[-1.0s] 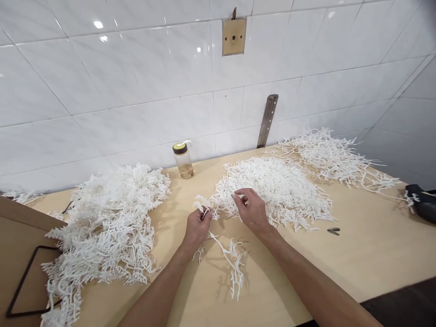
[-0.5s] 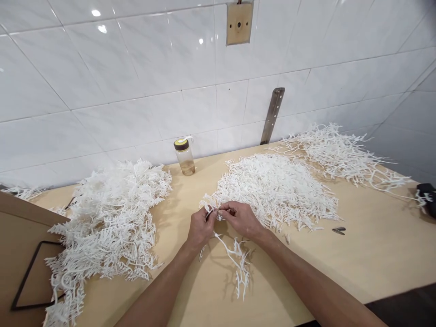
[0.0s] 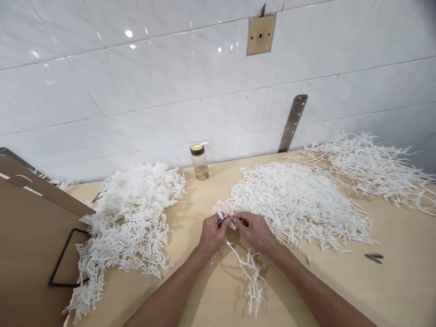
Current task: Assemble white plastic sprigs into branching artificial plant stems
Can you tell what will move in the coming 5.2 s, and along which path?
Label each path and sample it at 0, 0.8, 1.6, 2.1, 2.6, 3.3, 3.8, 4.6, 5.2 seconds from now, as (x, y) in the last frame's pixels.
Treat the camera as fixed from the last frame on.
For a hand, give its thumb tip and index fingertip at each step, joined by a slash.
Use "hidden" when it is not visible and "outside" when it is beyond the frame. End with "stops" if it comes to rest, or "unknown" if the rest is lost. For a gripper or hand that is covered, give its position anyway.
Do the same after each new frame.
left hand: (231, 218)/(233, 220) (230, 217)/(228, 222) (230, 216)/(229, 220) (229, 216)/(230, 220) (230, 215)/(228, 218) (230, 214)/(225, 218) (231, 214)/(229, 221) (231, 217)/(225, 228) (234, 219)/(230, 228)
right hand: (235, 219)/(230, 221) (235, 217)/(231, 219) (257, 202)/(253, 207) (239, 211)/(238, 214) (231, 221)/(231, 221) (237, 219)/(234, 220) (235, 218)/(234, 220) (233, 219)/(232, 221) (236, 216)/(235, 220)

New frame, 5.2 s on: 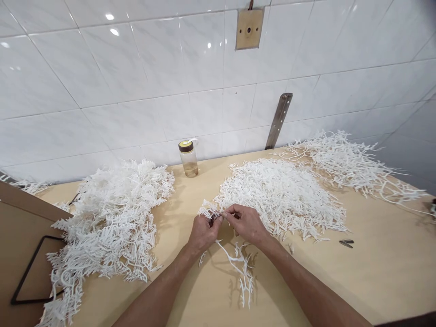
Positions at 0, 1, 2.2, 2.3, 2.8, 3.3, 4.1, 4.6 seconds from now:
right hand: (225, 213)/(224, 217) (231, 209)/(229, 214) (226, 215)/(223, 219) (226, 215)/(224, 219) (226, 215)/(224, 219) (225, 216)/(223, 222) (231, 215)/(229, 220) (246, 200)/(243, 199)

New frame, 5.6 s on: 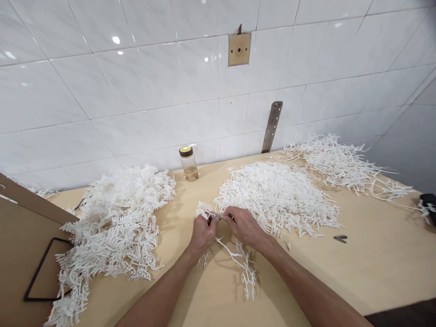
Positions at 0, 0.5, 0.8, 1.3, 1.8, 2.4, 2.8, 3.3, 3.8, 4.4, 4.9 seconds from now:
white branching plastic stem: (232, 254) (224, 247) (228, 245) (231, 254) (231, 260) (231, 255) (229, 256) (231, 261) (230, 266) stops
left hand: (219, 216)/(219, 222) (213, 209)/(213, 212) (219, 212)/(217, 208) (222, 214)/(227, 220) (230, 220)/(224, 234) (219, 210)/(217, 222) (217, 212)/(218, 218) (222, 215)/(222, 218) (223, 214)/(222, 220) (221, 211)/(219, 217) (222, 213)/(217, 221)
right hand: (226, 214)/(225, 220) (234, 206)/(233, 208) (254, 193)/(255, 188) (232, 204)/(230, 202) (225, 215)/(223, 217) (224, 213)/(224, 217) (220, 213)/(222, 215) (225, 213)/(224, 214) (225, 209)/(223, 212) (224, 207)/(223, 212) (225, 207)/(225, 205)

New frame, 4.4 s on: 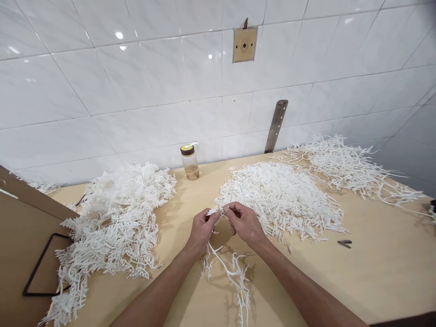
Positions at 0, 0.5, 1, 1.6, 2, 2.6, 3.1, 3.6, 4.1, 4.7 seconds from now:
right hand: (224, 208)/(223, 212) (226, 208)/(225, 205) (226, 211)/(226, 215) (227, 209)/(227, 214) (228, 210)/(228, 210) (225, 220)/(225, 223) (226, 217)/(225, 220) (229, 214)/(226, 217) stops

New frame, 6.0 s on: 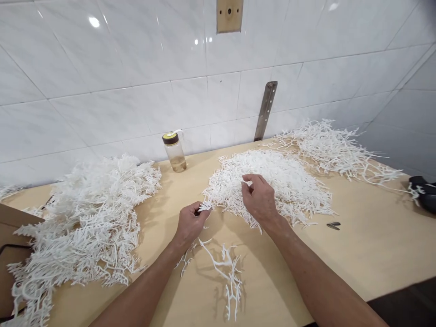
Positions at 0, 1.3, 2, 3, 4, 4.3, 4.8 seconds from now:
right hand: (245, 183)/(243, 179) (213, 200)/(212, 205) (212, 207)/(212, 206) (209, 209)/(212, 211) (211, 205)/(213, 207) (214, 204)/(215, 205) (220, 203)/(219, 204)

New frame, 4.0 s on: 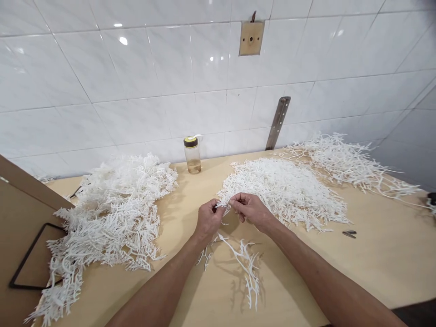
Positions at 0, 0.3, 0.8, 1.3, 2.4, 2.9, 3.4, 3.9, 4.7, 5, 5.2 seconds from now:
white branching plastic stem: (235, 253) (235, 252) (234, 251) (240, 243) (241, 246) (241, 246) (242, 245) (239, 243) (240, 244) stops
left hand: (226, 205)/(226, 209) (225, 206)/(227, 209) (230, 205)/(229, 211) (235, 196)/(233, 200) (233, 199)/(232, 203) (235, 201)/(232, 208) (237, 203)/(234, 207) (237, 200)/(234, 206) (235, 201)/(233, 204) (237, 203)/(233, 210) (237, 204)/(234, 210)
right hand: (229, 202)/(230, 205) (232, 202)/(232, 204) (237, 201)/(236, 203) (241, 191)/(242, 198) (235, 198)/(235, 198) (238, 200)/(235, 200) (241, 200)/(238, 202) (252, 188)/(251, 187) (238, 201)/(238, 203) (241, 199)/(238, 202) (251, 192)/(249, 195)

